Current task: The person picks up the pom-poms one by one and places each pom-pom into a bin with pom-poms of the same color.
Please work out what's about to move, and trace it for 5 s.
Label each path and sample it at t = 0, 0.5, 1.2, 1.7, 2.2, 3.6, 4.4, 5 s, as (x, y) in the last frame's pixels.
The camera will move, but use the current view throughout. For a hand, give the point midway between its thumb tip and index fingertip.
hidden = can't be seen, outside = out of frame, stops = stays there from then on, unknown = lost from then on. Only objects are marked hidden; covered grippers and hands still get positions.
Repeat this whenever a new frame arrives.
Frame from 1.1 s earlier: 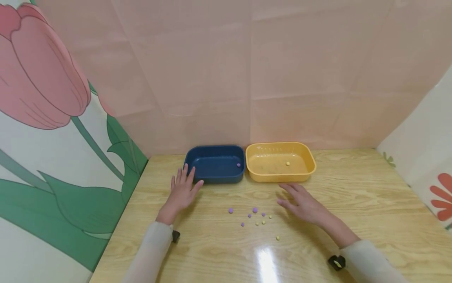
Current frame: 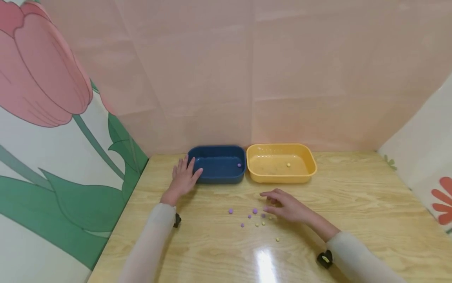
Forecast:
large purple pom-pom: (255, 211) (255, 211) (255, 211) (255, 211) (255, 208) (245, 188) (236, 178) (228, 169)
right hand: (270, 202) (266, 206) (261, 211) (262, 212) (262, 210) (253, 190) (244, 179) (236, 170)

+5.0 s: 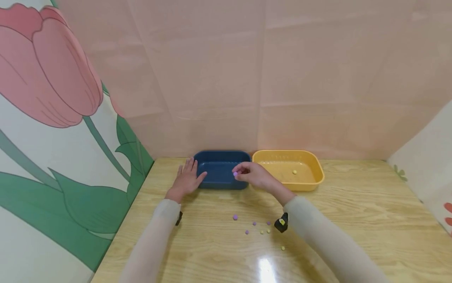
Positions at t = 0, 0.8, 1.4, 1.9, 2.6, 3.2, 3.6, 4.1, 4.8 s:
large purple pom-pom: (235, 174) (233, 163) (232, 160) (239, 174) stops
right hand: (242, 175) (241, 163) (240, 160) (241, 158) (242, 157) (245, 166) (243, 178) (242, 190) (242, 210)

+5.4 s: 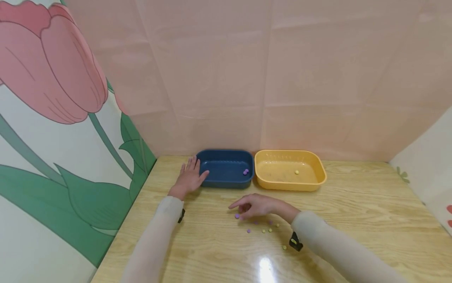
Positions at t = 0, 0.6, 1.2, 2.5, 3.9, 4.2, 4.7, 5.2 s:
large purple pom-pom: (237, 216) (237, 216) (238, 217) (238, 202) (232, 181) (233, 176) (232, 169) (232, 165)
right hand: (243, 214) (245, 217) (246, 218) (246, 205) (239, 182) (240, 177) (239, 170) (239, 166)

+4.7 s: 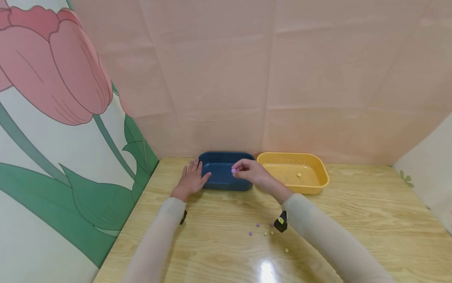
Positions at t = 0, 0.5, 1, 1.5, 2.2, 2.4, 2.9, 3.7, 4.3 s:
right hand: (241, 172) (240, 167) (240, 168) (242, 164) (243, 159) (242, 157) (243, 159) (252, 171) (257, 183)

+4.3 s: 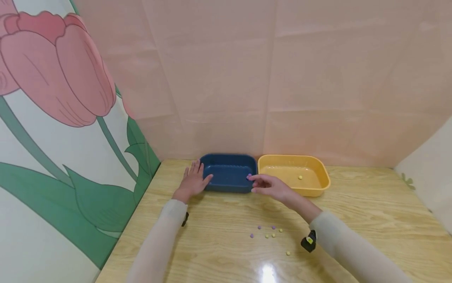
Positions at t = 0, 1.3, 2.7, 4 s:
small purple pom-pom: (259, 227) (259, 227) (259, 228) (260, 200)
right hand: (258, 185) (265, 219) (267, 229) (267, 201)

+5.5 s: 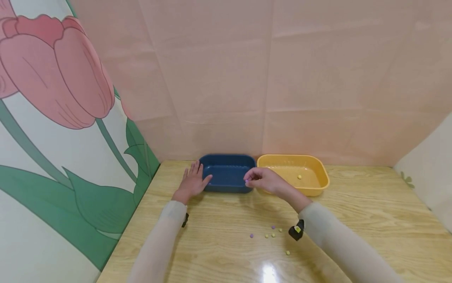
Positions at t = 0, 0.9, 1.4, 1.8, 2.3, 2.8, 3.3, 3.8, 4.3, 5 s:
small purple pom-pom: (246, 182) (240, 172) (238, 168) (237, 167) (238, 165) (235, 172) (233, 180) stops
right hand: (254, 183) (248, 173) (244, 169) (244, 167) (245, 165) (245, 162) (246, 161) (247, 163) (251, 170) (259, 183)

